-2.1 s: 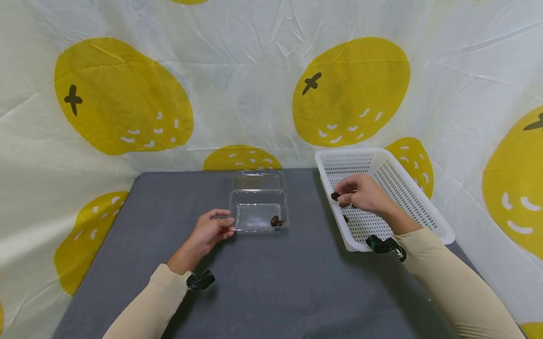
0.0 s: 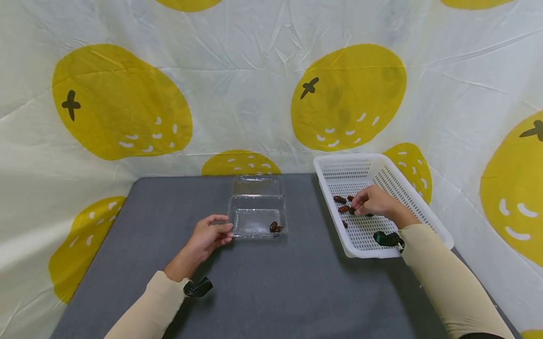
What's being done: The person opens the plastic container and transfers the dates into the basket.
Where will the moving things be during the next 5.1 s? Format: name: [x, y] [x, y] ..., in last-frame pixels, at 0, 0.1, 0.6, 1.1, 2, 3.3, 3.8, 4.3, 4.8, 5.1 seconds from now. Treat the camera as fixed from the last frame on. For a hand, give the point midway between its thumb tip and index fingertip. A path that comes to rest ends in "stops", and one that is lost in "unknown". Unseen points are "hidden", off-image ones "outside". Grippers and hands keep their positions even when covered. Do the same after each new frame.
dark red date: [352, 210] [352, 211] [351, 214] [349, 216] [350, 222] stops
right hand: [359, 212] [359, 212] [360, 215] [359, 217] [350, 204] [290, 212] [280, 220] [275, 223] [276, 227] [277, 228]

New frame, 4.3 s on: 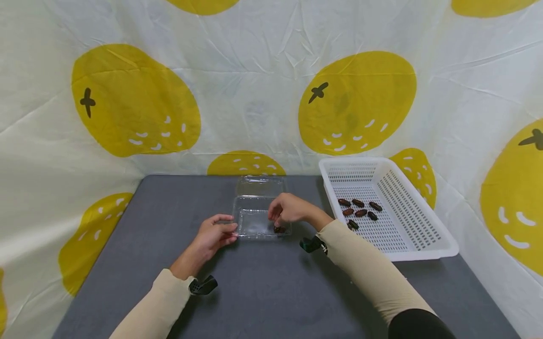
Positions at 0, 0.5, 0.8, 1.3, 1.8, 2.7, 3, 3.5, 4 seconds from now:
dark red date: [277, 229] [275, 226] [274, 225] [273, 222] [278, 217] [324, 210] [339, 211] [358, 215] [365, 216]
right hand: [278, 224] [279, 228] [281, 228] [276, 223] [285, 217] [331, 210] [346, 211] [363, 213] [371, 214]

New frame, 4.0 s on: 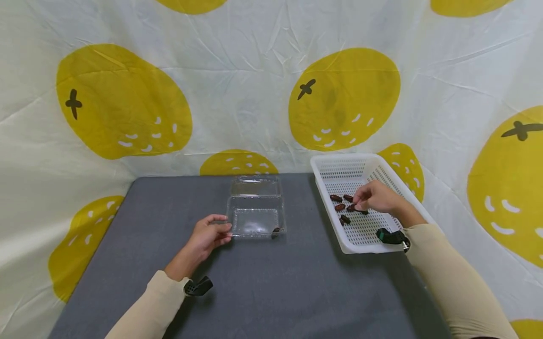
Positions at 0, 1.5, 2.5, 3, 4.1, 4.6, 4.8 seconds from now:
dark red date: [356, 209] [358, 226] stops
right hand: [362, 207] [354, 205] [292, 215] [276, 224] [279, 232] [278, 233] [273, 229]

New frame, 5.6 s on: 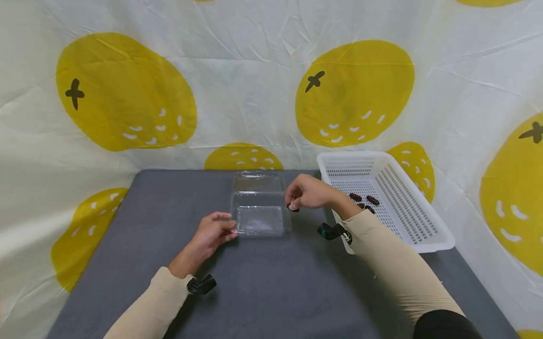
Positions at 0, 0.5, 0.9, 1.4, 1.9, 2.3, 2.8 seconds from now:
dark red date: [293, 208] [319, 203] [343, 199] [364, 203] [375, 208] [378, 210] [381, 214]
right hand: [295, 208] [322, 202] [348, 200] [366, 201] [376, 204] [379, 206] [383, 211]

